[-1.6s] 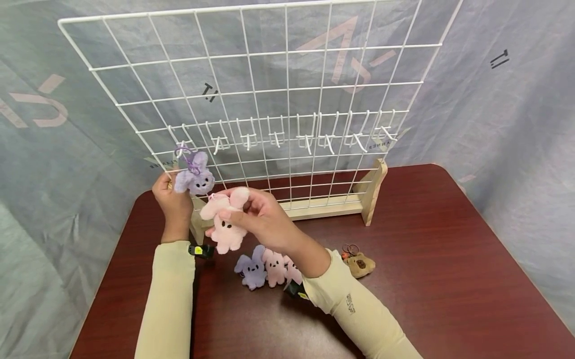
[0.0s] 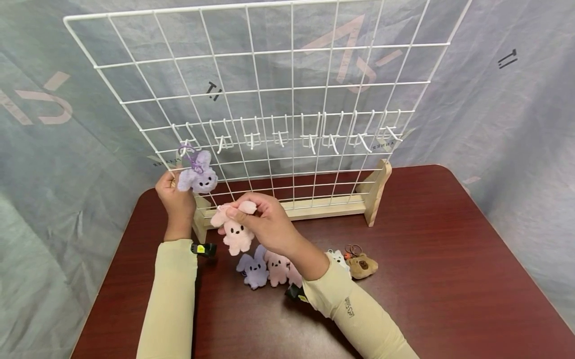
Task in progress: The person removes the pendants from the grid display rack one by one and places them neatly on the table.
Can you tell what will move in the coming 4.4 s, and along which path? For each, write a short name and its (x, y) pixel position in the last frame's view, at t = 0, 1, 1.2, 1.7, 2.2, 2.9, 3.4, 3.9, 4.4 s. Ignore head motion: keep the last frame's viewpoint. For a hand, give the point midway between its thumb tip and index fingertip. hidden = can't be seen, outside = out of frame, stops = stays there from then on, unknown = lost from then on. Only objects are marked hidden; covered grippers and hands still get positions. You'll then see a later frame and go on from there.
pink plush bunny pendant: (236, 229) (236, 233) (236, 236) (235, 239) (234, 246) (229, 257) (230, 262) (231, 267) (234, 271)
right hand: (227, 214) (227, 217) (227, 219) (224, 224) (221, 228) (222, 237) (223, 242) (224, 252) (227, 257)

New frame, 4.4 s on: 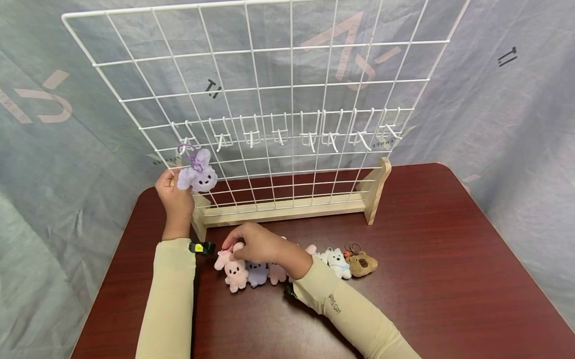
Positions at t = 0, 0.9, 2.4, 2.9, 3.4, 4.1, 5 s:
right hand: (227, 255) (233, 256) (231, 242) (222, 223) (217, 199) (207, 193) (201, 182)

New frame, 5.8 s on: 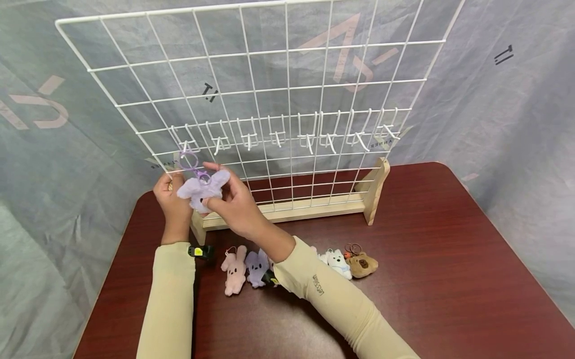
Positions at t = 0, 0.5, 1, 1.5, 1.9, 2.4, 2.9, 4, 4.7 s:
purple plush bunny pendant: (202, 190) (202, 189) (200, 189) (199, 194) (204, 200) (205, 204) (205, 215) (208, 240) (211, 273)
right hand: (204, 183) (205, 177) (199, 179) (200, 193) (207, 199) (208, 205) (208, 215) (208, 240) (213, 271)

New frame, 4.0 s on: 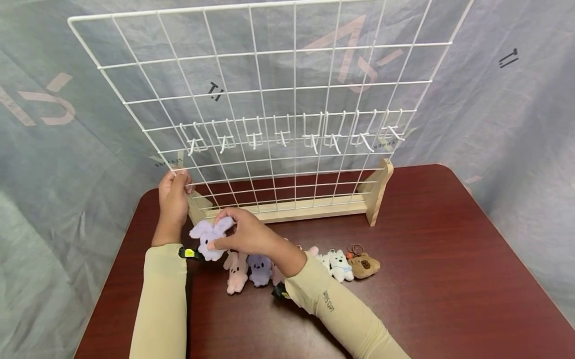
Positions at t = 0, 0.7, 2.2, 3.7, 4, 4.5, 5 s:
purple plush bunny pendant: (211, 238) (214, 272) (218, 267) (218, 262) (216, 263) (218, 261) (220, 260)
right hand: (212, 238) (216, 269) (220, 258) (231, 261) (233, 266) (234, 262) (234, 256)

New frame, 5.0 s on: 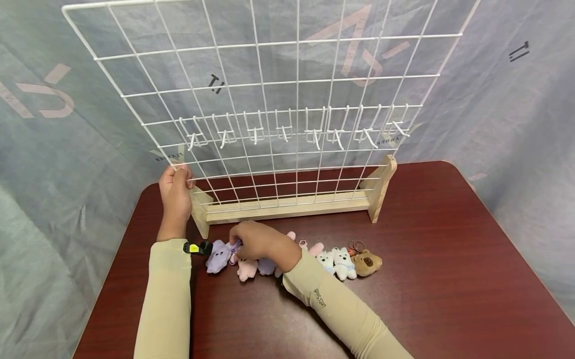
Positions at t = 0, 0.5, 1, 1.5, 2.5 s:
right hand: (235, 252) (234, 249) (240, 249) (240, 243) (282, 221)

